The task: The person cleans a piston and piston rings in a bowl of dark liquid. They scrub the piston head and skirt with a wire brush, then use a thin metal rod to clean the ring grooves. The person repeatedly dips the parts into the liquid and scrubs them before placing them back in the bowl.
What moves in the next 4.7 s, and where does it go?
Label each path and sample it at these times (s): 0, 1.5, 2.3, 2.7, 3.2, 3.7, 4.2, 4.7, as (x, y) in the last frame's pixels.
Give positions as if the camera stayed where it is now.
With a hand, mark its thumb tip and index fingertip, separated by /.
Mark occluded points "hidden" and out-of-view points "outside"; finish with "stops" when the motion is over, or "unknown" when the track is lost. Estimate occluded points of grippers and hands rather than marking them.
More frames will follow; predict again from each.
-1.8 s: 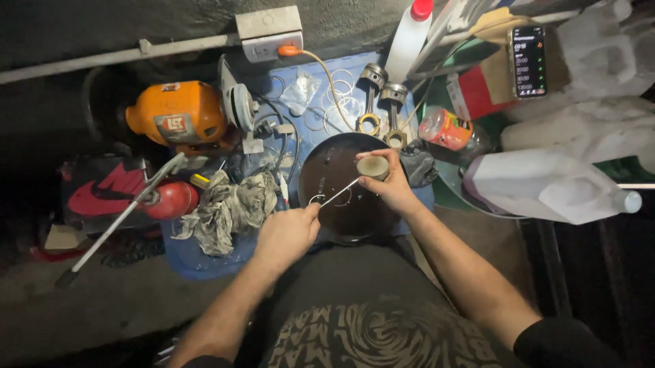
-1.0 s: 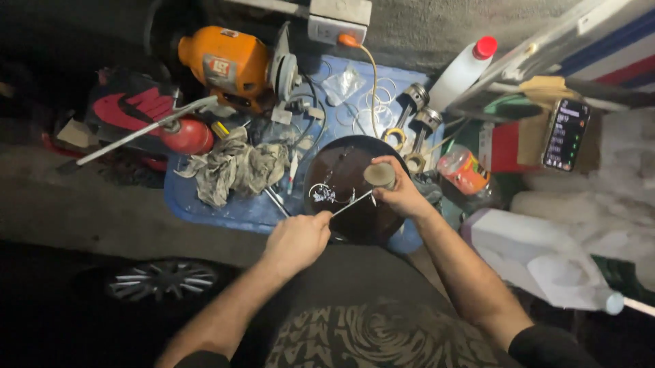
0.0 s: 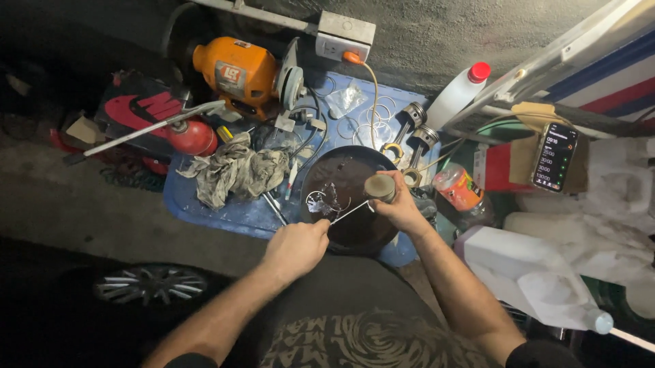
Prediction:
thin metal pick rod: (349, 213) (352, 212) (351, 213) (344, 209) (345, 188) (346, 193) stops
left hand: (322, 232)/(327, 229) (326, 233)/(330, 228) (324, 238)/(326, 231) (319, 235)/(322, 222) (318, 216)/(322, 199) (321, 214)/(325, 199) (327, 205)/(326, 208) (329, 195)/(329, 194)

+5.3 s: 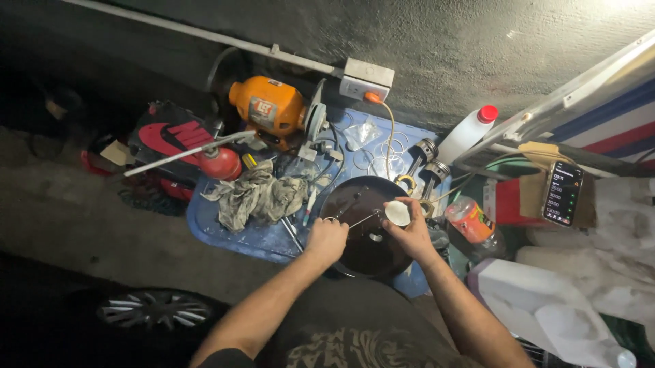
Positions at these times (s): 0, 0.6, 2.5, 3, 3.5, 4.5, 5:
piston with connecting rod: (397, 214) (401, 219) (411, 210) (411, 214) (404, 207) (389, 218) (382, 223)
broken piston ring piece: (355, 235) (355, 235) (355, 235) (355, 235) (355, 235) (355, 235) (350, 222)
left hand: (343, 242)/(340, 232) (333, 222)/(348, 208) unknown
right hand: (383, 223)/(397, 200) (390, 227)/(401, 208) (415, 213)/(407, 200) (410, 213)/(402, 206) (391, 211)/(399, 194) (375, 213)/(395, 209) (379, 222)/(396, 219)

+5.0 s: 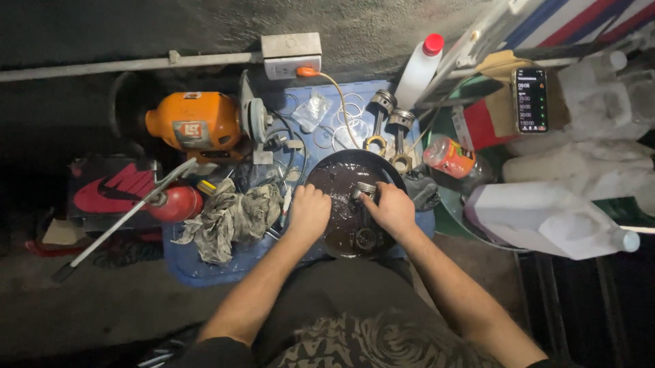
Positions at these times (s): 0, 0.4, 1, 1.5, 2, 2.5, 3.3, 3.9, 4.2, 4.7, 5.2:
piston with connecting rod: (365, 197) (364, 199) (367, 202) (368, 198) (366, 199) (365, 201) (366, 201) (365, 205) (367, 204) (376, 206) (367, 209)
broken piston ring piece: (333, 209) (326, 200) hidden hidden hidden hidden (346, 192) (342, 195) (342, 194) (345, 196) (338, 202)
left hand: (322, 203)/(323, 206) (321, 205)/(323, 202) (356, 207)/(355, 203) (360, 192)/(354, 200) (350, 191)/(346, 191) (344, 195)/(344, 195) (335, 197)/(334, 195) (329, 201)/(326, 199) (330, 203)/(325, 199) (334, 202)/(328, 198) (334, 211)/(326, 207)
right hand: (362, 198)/(378, 187) (364, 199)/(364, 197) (369, 199)/(372, 205) (356, 195)/(379, 201) (358, 204)/(381, 200) (359, 210)/(380, 207) (361, 209)/(381, 207) (363, 216)/(381, 210) (363, 218)/(382, 212) (372, 223)/(392, 208) (362, 227)/(386, 216)

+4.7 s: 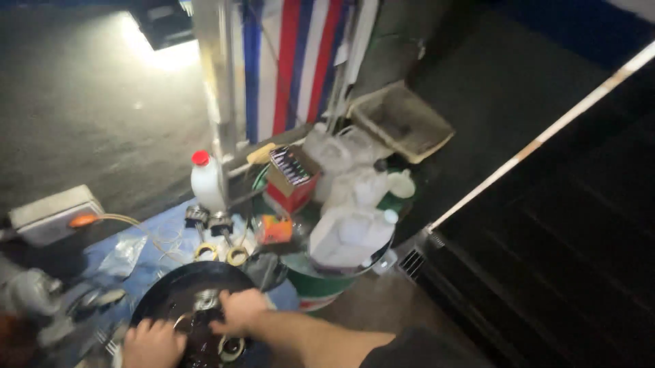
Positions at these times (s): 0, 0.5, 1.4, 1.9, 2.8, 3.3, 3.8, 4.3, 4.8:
piston with connecting rod: (208, 307) (203, 316) (199, 320) (201, 316) (192, 321) (196, 317) (195, 318) (197, 322) (193, 317)
left hand: (175, 333)/(167, 334) (176, 343)/(168, 344) (164, 331)/(169, 331) (165, 327)/(160, 325) (174, 322)/(162, 329) (186, 313)/(178, 322) (187, 315)/(182, 324) (180, 313)/(174, 325) (177, 307)/(169, 319)
right hand: (208, 326)/(228, 299) (204, 337)/(228, 311) (202, 337)/(223, 312) (208, 329)/(220, 311) (204, 330)/(217, 323) (201, 329)/(220, 332) (199, 334)/(220, 338) (200, 334)/(218, 340) (217, 356)/(208, 318)

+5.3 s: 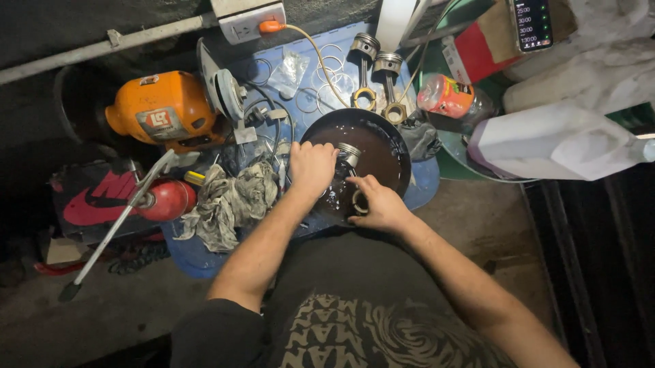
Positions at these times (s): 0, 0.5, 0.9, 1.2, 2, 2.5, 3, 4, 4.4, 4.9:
piston with connecting rod: (349, 167) (343, 166) (337, 168) (343, 166) (362, 162) (349, 172) (342, 176) (342, 193) (358, 207) (385, 211)
T-handle socket wrench: hidden hidden hidden hidden hidden hidden hidden (274, 209) (249, 218) (200, 235)
yellow-handled screwdriver: (194, 178) (194, 178) (194, 178) (194, 178) (194, 178) (194, 178) (194, 178) (194, 178) (194, 178) (227, 188)
left hand: (337, 148)/(328, 157) (337, 148)/(327, 156) (338, 151)/(329, 156) (343, 150)/(333, 153) (354, 152)/(343, 155) (354, 154)/(345, 159) (350, 147)/(338, 150) (306, 222)/(304, 223) (292, 222)/(287, 218) (177, 249)/(191, 245)
right hand: (354, 221)/(350, 178) (364, 220)/(349, 190) (359, 205)/(350, 188) (359, 211)/(348, 191) (355, 207)/(346, 191) (357, 210)/(349, 194) (357, 209)/(348, 193) (349, 209)/(348, 189) (349, 210)/(346, 186) (354, 213)/(345, 189)

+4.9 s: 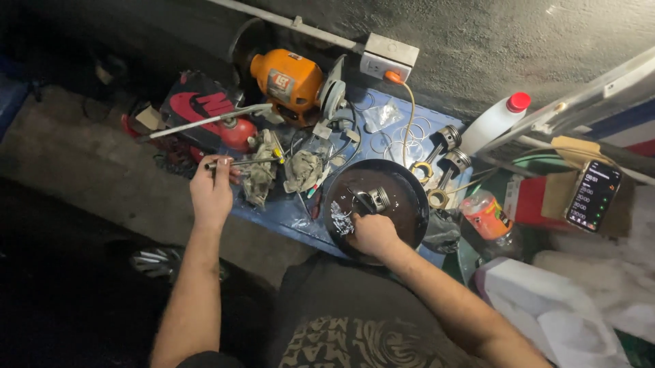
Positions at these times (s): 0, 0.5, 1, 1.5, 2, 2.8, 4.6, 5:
piston with connecting rod: (372, 203) (380, 207) (386, 205) (371, 239) (371, 239) (371, 239) hidden hidden
T-handle socket wrench: (244, 163) (262, 174) (243, 147) (220, 151) (283, 195) (281, 186) hidden hidden
dirty grey rag: (278, 172) (298, 172) (290, 160) (290, 158) (293, 160) (293, 160) hidden hidden
yellow-handled screwdriver: (278, 156) (292, 144) (273, 151) hidden hidden hidden hidden hidden
left hand: (224, 158)/(233, 164) (273, 167)/(272, 166) (230, 158)/(234, 157) (162, 182)/(175, 179) (218, 203)/(232, 202) (251, 212)/(247, 221) unknown
right hand: (350, 238)/(357, 218) (351, 239)/(358, 221) (350, 229)/(357, 212) (326, 225)/(336, 208) (355, 175)/(331, 184) (358, 187)/(354, 187) (446, 312)/(449, 302) outside

